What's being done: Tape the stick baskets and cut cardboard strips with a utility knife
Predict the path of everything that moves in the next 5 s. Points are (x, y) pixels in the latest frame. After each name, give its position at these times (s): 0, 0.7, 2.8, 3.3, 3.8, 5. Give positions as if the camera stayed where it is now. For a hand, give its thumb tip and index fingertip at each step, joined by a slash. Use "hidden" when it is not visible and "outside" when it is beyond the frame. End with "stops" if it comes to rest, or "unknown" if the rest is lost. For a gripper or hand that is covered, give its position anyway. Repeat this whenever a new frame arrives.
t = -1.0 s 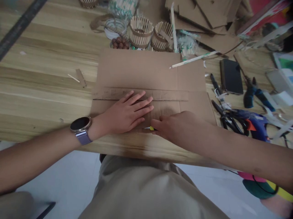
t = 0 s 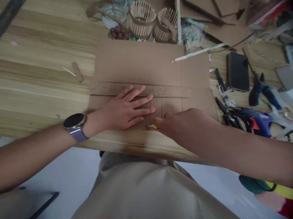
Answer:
yellow and black utility knife: (155, 127) (167, 128) (177, 129) (170, 125) (156, 126) hidden
right hand: (173, 125)/(161, 125) (184, 126)/(171, 124) (192, 127)/(174, 122) (171, 127)/(170, 123) (158, 127)/(159, 123) unknown

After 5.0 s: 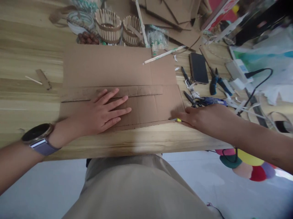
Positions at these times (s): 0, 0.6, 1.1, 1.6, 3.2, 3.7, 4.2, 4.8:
yellow and black utility knife: hidden (189, 119) (196, 118) (196, 118) hidden (198, 119) (206, 119) (173, 120)

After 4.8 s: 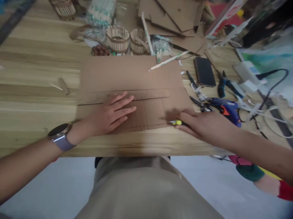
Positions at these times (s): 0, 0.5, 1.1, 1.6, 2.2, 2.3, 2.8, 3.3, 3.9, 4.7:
yellow and black utility knife: (179, 123) (121, 124) (119, 128) (114, 131) (124, 130) (126, 130) (136, 129) (145, 128) (129, 128) (129, 129)
left hand: (125, 118)/(135, 110) (109, 114)/(116, 102) (109, 114)/(116, 102) (109, 114)/(115, 102) (110, 115)/(116, 103) (110, 116)/(116, 103) (111, 116)/(118, 103) (111, 116)/(118, 103) (117, 113)/(124, 105) (115, 115)/(125, 107)
right hand: (174, 125)/(175, 120) (119, 128)/(123, 122) (120, 130)/(123, 127) (126, 128)/(120, 128) (136, 126)/(131, 129) (138, 126)/(133, 129) (146, 124)/(137, 126) (159, 122)/(143, 123) (128, 130)/(133, 127) (139, 125)/(134, 127)

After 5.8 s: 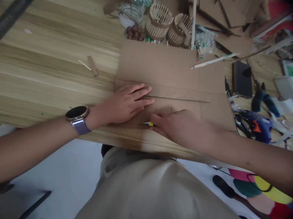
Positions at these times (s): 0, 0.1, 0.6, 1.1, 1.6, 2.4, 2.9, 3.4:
yellow and black utility knife: (152, 124) (151, 124) (151, 124) (151, 125) (154, 127) (156, 125) (142, 125) hidden
left hand: (142, 108)/(152, 102) (142, 108)/(152, 102) (143, 108)/(152, 101) (143, 108)/(153, 102) (143, 108)/(152, 102) (146, 108)/(156, 102) stops
right hand: (154, 127)/(156, 125) (153, 125)/(155, 124) (156, 124)/(155, 125) (156, 124)/(156, 126) (173, 125)/(161, 126) (157, 128)/(159, 126) (156, 125)/(148, 124) unknown

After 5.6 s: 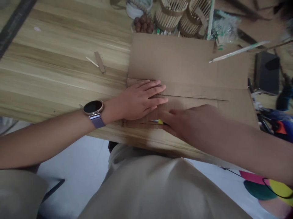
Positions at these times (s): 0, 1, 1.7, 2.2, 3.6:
yellow and black utility knife: (161, 122) (191, 125) (142, 123) (140, 124) (145, 124)
right hand: (170, 123)/(163, 118) (187, 127)/(182, 126) (155, 123)/(148, 120) (153, 127)/(147, 122) (162, 122)/(151, 119)

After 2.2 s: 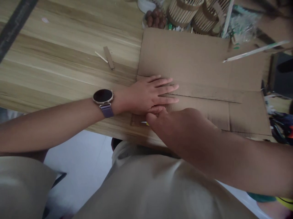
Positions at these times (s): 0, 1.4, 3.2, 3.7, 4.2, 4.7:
yellow and black utility knife: (147, 123) (152, 123) hidden (147, 122) (144, 122) (155, 125)
right hand: (162, 126)/(155, 121) (171, 122)/(158, 118) unknown

